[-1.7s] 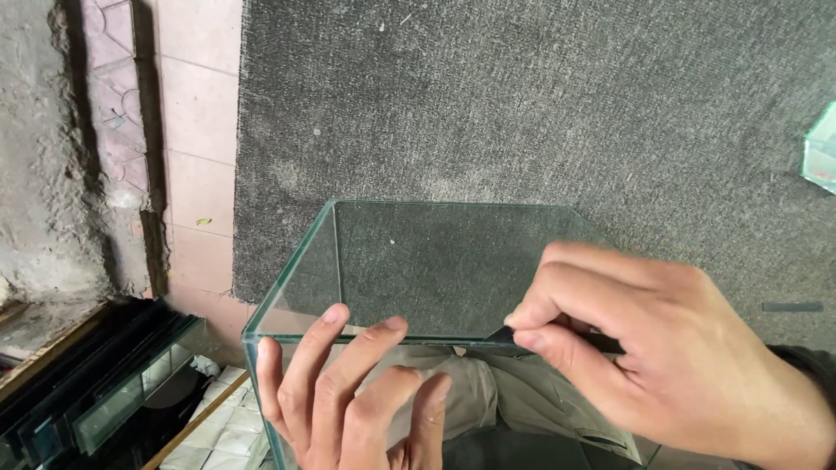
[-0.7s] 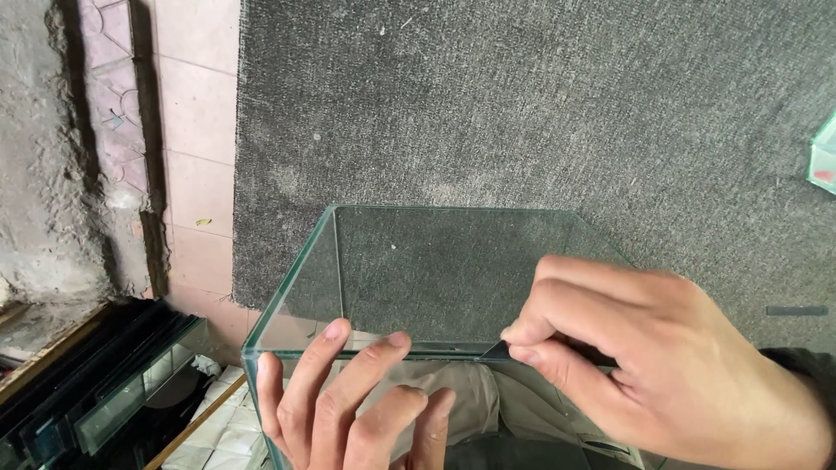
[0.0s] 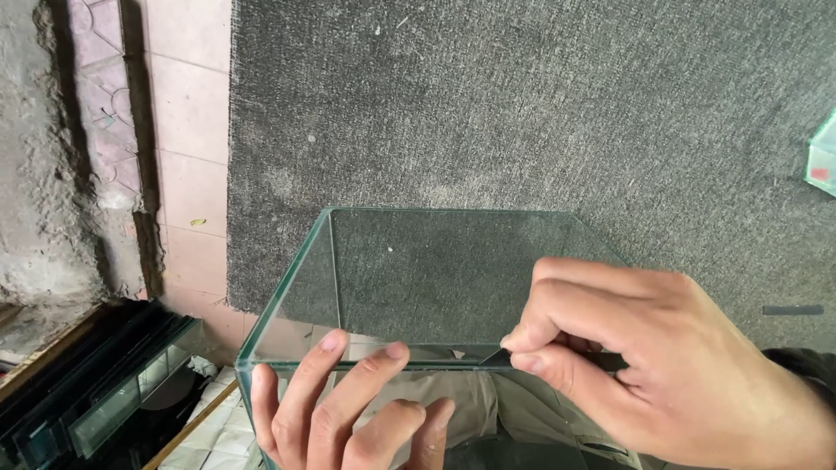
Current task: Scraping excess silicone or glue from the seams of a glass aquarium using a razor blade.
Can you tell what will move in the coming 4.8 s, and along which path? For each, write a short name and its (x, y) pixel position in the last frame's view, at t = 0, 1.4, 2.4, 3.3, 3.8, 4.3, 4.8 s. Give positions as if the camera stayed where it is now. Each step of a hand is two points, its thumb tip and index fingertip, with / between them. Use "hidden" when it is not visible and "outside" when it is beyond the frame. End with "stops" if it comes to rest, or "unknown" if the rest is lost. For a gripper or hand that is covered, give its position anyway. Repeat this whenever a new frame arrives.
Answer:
dark razor blade: (500, 359) (482, 362) (484, 361) (465, 360) (520, 356) (500, 358) (467, 356)
left hand: (443, 396)/(416, 407) (445, 397)/(409, 425) (444, 394)/(412, 414) (442, 394)/(408, 412) stops
right hand: (516, 344)/(540, 362) (491, 347)/(517, 367) (506, 355)/(510, 359) (478, 349)/(512, 360) (535, 348)/(575, 362) (511, 347)/(562, 363) (487, 345)/(512, 357)

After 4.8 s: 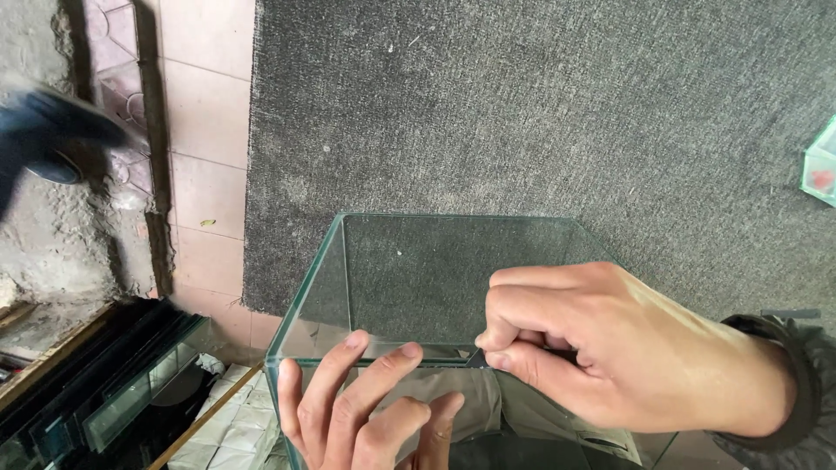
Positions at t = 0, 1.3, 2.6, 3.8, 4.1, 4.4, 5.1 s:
rectangular glass aquarium: (457, 334) (454, 339) (446, 336) (475, 360) (484, 367) (468, 360) (457, 362)
dark razor blade: (478, 358) (537, 363) (484, 363) (608, 298) (520, 366) (495, 366) (495, 375)
right hand: (496, 347)/(519, 359) (556, 354)/(575, 368) (497, 355)/(528, 367) (620, 296)/(618, 308) (537, 358)/(550, 371) (510, 358)/(528, 371) (508, 355)/(530, 373)

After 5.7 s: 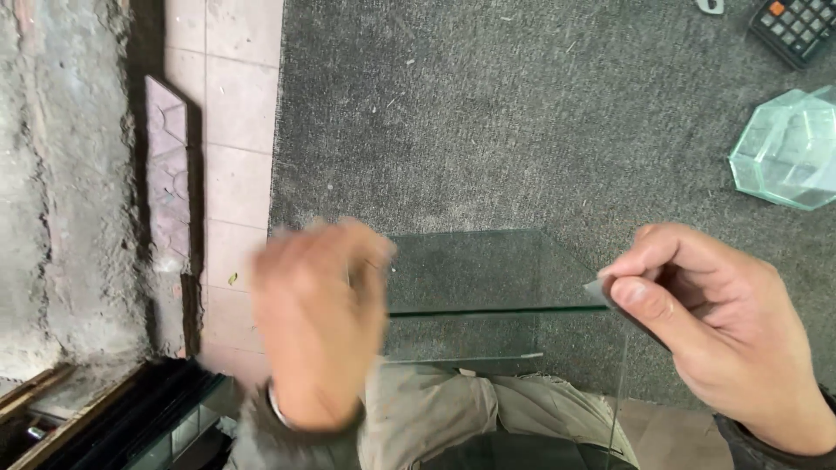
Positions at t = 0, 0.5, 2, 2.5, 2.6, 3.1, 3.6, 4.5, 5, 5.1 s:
rectangular glass aquarium: (464, 333) (506, 351) (456, 285) (447, 284) (444, 284) (438, 285) (438, 284) (432, 285) stops
dark razor blade: (600, 290) (655, 286) (531, 311) (508, 314) (502, 314) (509, 313) (506, 316) (489, 311) stops
left hand: (381, 275)/(404, 281) (402, 219)/(393, 198) (371, 275)/(363, 263) (364, 271)/(364, 256) (362, 271)/(365, 256) (362, 273)/(363, 255) (362, 276)/(360, 254) (357, 283)/(361, 257) stops
right hand: (618, 283)/(613, 291) (671, 280)/(664, 289) (546, 299)/(556, 312) (522, 301)/(535, 314) (515, 300)/(529, 315) (522, 299)/(537, 314) (516, 303)/(538, 317) (498, 297)/(516, 313) stops

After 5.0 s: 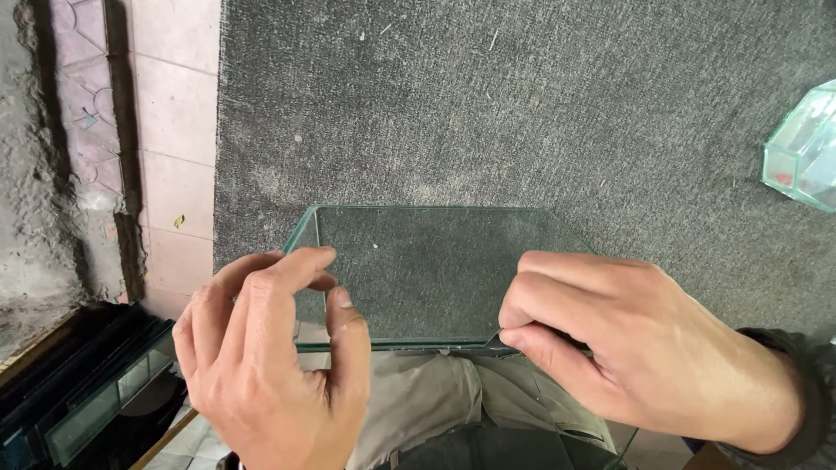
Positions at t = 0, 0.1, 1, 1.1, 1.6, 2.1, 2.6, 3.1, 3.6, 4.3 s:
dark razor blade: (495, 341) (495, 341) (536, 334) (530, 337) (525, 341) (514, 341) (500, 339) (504, 329) (529, 341) (516, 341)
right hand: (509, 326)/(530, 344) (508, 327)/(529, 345) (553, 312)/(574, 338) (545, 318)/(568, 339) (540, 327)/(568, 347) (527, 325)/(565, 345) (513, 325)/(551, 345) (515, 310)/(542, 336) (541, 330)/(565, 344) (526, 328)/(566, 346)

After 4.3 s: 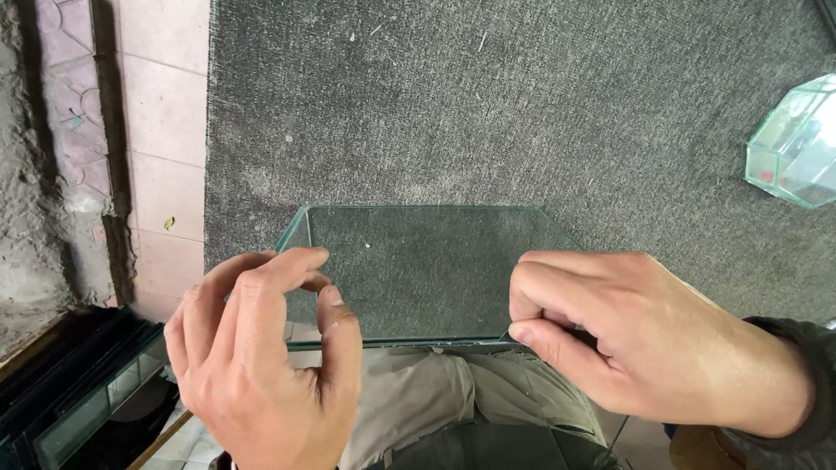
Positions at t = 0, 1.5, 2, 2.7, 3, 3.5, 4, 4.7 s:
rectangular glass aquarium: (426, 326) (446, 340) (441, 340) (441, 339) (437, 336) (443, 334) (438, 331) (440, 341)
dark razor blade: (506, 336) (502, 341) (497, 342) (514, 340) (511, 337) (510, 341) (552, 339) (579, 298)
left hand: (314, 292)/(325, 263) (491, 341)/(453, 320) (500, 327)/(450, 310) (503, 335)/(447, 321) (502, 330)/(441, 312) (506, 331)/(439, 314) (526, 373)/(441, 336) (518, 309)/(487, 324)
right hand: (516, 322)/(555, 339) (509, 329)/(539, 338) (501, 328)/(535, 339) (523, 324)/(549, 338) (518, 322)/(549, 338) (514, 325)/(548, 342) (562, 321)/(578, 337) (593, 279)/(611, 307)

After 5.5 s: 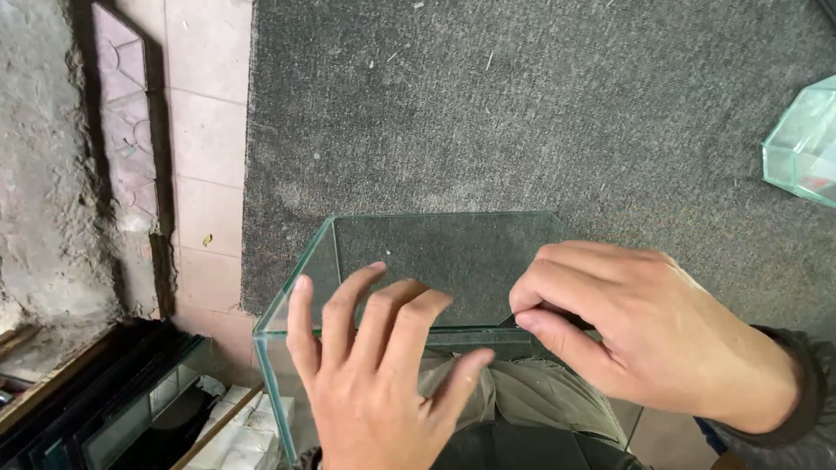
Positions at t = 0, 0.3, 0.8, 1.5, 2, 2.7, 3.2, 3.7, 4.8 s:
rectangular glass aquarium: (449, 326) (444, 325) (443, 321) (451, 319) (448, 322) (442, 320) (439, 319) (436, 319) (493, 444)
dark razor blade: (509, 322) (498, 327) (490, 326) (520, 298) (468, 325) (468, 328) (468, 328) (465, 328) (639, 316)
left hand: (489, 345)/(441, 305) (494, 337)/(443, 295) (490, 327)/(436, 291) (368, 281)/(332, 269) (431, 325)/(418, 309) (449, 330)/(409, 296) (449, 332)/(406, 296) (455, 328)/(398, 290) (585, 370)/(537, 339)
right hand: (520, 313)/(537, 324) (510, 323)/(525, 329) (503, 315)/(525, 328) (535, 278)/(549, 302) (475, 320)/(499, 329) (475, 314)/(499, 327) (475, 316)/(501, 328) (472, 316)/(499, 329) (663, 308)/(652, 331)

